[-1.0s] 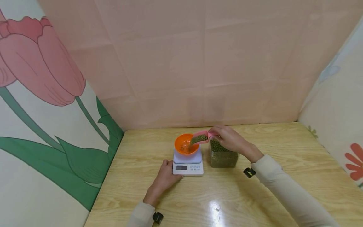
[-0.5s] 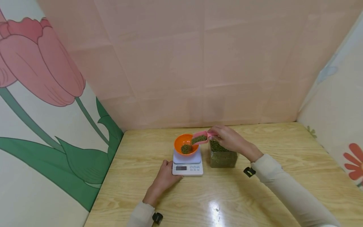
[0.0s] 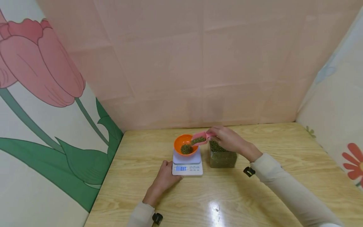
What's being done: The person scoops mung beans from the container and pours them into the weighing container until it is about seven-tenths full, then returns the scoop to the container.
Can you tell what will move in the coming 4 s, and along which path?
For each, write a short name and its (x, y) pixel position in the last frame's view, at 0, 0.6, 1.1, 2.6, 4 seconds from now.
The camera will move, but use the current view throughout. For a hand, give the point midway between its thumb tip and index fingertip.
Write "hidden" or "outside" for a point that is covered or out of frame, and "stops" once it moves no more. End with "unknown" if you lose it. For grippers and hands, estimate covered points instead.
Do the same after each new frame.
pink plastic scoop: (201, 138) (201, 138) (202, 138) (205, 136) (215, 133)
right hand: (214, 138) (214, 138) (214, 138) (219, 136) (229, 132)

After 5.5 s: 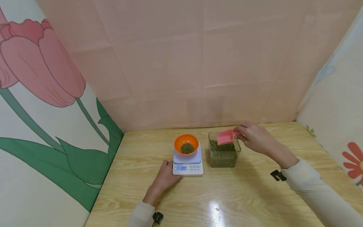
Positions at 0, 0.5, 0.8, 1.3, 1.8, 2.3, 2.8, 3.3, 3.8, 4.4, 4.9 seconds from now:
right hand: (242, 134) (243, 136) (243, 135) (242, 136) (241, 139) (239, 139) (238, 140) (237, 141) (235, 142) stops

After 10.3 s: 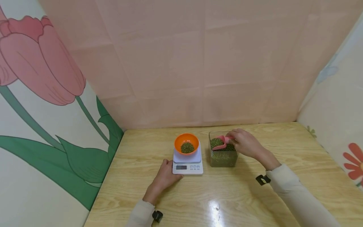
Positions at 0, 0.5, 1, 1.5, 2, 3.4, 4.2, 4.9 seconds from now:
pink plastic scoop: (221, 142) (222, 141) (222, 142) (223, 140) (224, 139) (226, 137) (225, 134) (220, 133)
right hand: (234, 140) (235, 141) (236, 141) (237, 140) (239, 138) (241, 137) (240, 135) (234, 132)

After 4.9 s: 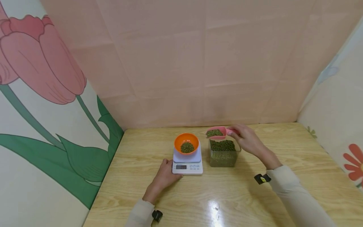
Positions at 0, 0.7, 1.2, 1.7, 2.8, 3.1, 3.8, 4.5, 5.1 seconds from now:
pink plastic scoop: (220, 133) (209, 134) (205, 135) (203, 135) stops
right hand: (234, 132) (223, 134) (219, 134) (217, 134) (217, 134) (217, 134) (216, 134) stops

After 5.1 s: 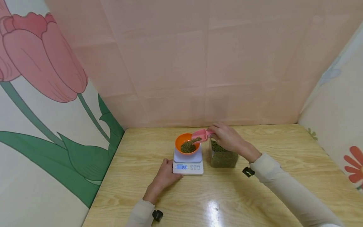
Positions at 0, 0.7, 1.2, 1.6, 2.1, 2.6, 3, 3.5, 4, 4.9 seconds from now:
pink plastic scoop: (201, 136) (202, 137) (202, 137) (204, 137) (209, 135) (214, 134) (221, 132) (227, 134) (231, 136) (231, 139)
right hand: (215, 135) (215, 136) (215, 135) (217, 135) (222, 134) (229, 133) (236, 131) (241, 132) (245, 135) (243, 138)

